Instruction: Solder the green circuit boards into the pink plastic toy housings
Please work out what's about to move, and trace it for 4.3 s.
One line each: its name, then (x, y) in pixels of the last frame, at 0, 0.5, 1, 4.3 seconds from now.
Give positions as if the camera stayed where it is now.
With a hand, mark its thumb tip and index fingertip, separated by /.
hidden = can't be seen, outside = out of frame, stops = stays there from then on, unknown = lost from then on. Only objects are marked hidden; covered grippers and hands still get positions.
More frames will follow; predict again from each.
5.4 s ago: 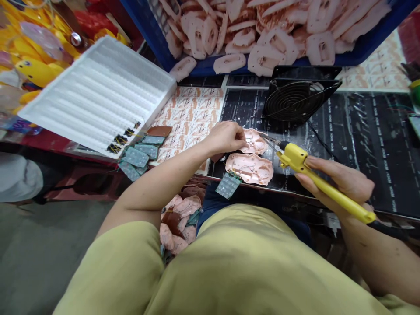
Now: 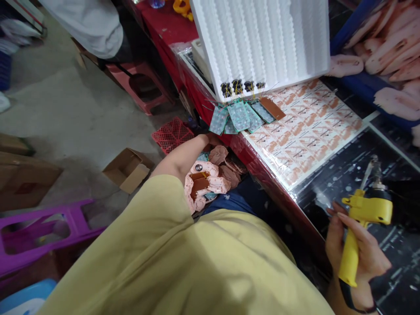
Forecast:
yellow soldering gun: hidden (358, 222) (373, 228) outside

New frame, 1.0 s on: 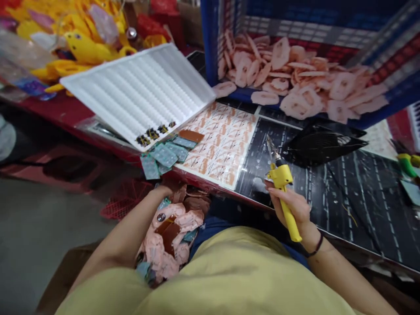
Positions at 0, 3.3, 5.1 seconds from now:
yellow soldering gun: (283, 188) (404, 207) (401, 206)
right hand: (272, 195)/(268, 190) (384, 208)/(391, 198) (378, 205)/(383, 196)

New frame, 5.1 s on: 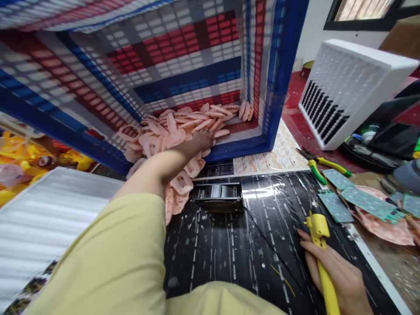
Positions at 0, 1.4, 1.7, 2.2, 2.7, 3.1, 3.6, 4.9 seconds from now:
yellow soldering gun: (321, 248) outside outside outside outside (207, 298) (223, 302) (232, 301)
pink plastic housing: hidden (162, 258) (193, 263) (197, 272) (194, 295) (190, 298) (198, 299) (204, 307)
pink plastic housing: hidden hidden hidden hidden hidden hidden (140, 218) (180, 255)
pink plastic housing: hidden hidden hidden hidden hidden hidden (133, 231) (161, 239)

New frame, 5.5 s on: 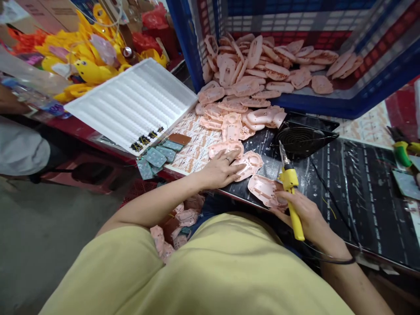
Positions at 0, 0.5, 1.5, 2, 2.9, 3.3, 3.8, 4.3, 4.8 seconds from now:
yellow soldering gun: (291, 192) (276, 191) (285, 188) (284, 187) (280, 185) (296, 191) (279, 193) (328, 244) (299, 243)
pink plastic housing: (268, 192) (253, 194) (251, 191) (251, 192) (251, 186) (253, 186) stops
pink plastic housing: (226, 150) (232, 142) stops
green and brown circuit board: (179, 139) (179, 139) (179, 139) (179, 139) (205, 152) hidden hidden hidden hidden
left hand: (239, 177)/(244, 167) (241, 156)/(247, 150) (168, 132)/(167, 133) (171, 128)/(169, 128) (209, 126)/(206, 131) (247, 179)/(248, 181) (250, 184)/(248, 183) (252, 187)/(249, 187) (252, 187)/(249, 186)
right hand: (275, 209)/(276, 197) (265, 209)/(262, 196) (269, 194)/(272, 181) (269, 195)/(269, 184) (261, 200)/(265, 187) (272, 204)/(276, 194) (261, 201)/(265, 195) (322, 248)/(340, 230) (290, 244)/(294, 243)

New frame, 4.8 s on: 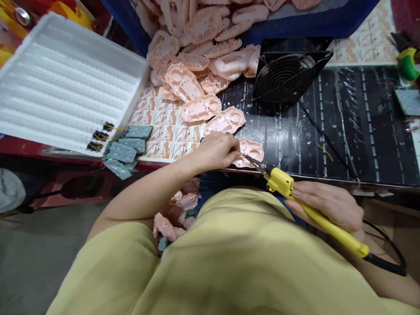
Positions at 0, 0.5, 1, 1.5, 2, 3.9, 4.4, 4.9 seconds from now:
yellow soldering gun: (295, 196) (298, 195) (319, 187) (312, 184) (305, 176) hidden hidden (270, 143)
green and brown circuit board: (138, 132) (138, 132) (138, 132) (138, 132) (138, 132) (138, 132) (99, 110) (188, 120)
left hand: (238, 154)/(236, 154) (237, 153)/(235, 153) (236, 153)/(234, 153) (236, 150)/(235, 152) (236, 149)/(235, 151) (125, 136)/(129, 132) (87, 111)/(86, 115) (165, 109)/(164, 116)
right hand: (286, 200)/(289, 198) (291, 200)/(294, 198) (311, 193)/(318, 185) (304, 188)/(313, 180) (296, 181)/(302, 181) unknown

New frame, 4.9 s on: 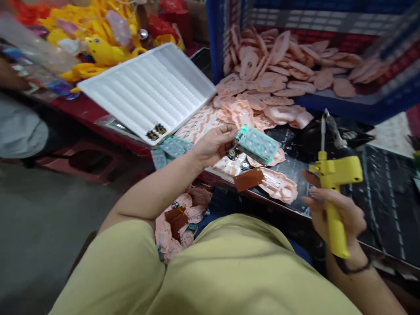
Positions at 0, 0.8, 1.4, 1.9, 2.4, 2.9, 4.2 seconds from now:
yellow soldering gun: (333, 188) outside outside (417, 236) outside outside (374, 187)
green and brown circuit board: (258, 144) (365, 180) (331, 135) (337, 150) (390, 185) (313, 212) (302, 202)
green and brown circuit board: hidden (381, 206) outside (370, 211) (365, 209) (365, 209) hidden
left hand: (241, 130)/(237, 134) (337, 178)/(324, 174) (299, 144)/(309, 148) (313, 159)/(317, 163) (369, 196)/(347, 191) (295, 190)/(314, 204) (313, 182)/(311, 183)
right hand: (291, 197)/(305, 194) outside outside (362, 222)/(391, 222) (383, 220)/outside (375, 225)/(401, 224) (337, 192)/(351, 182)

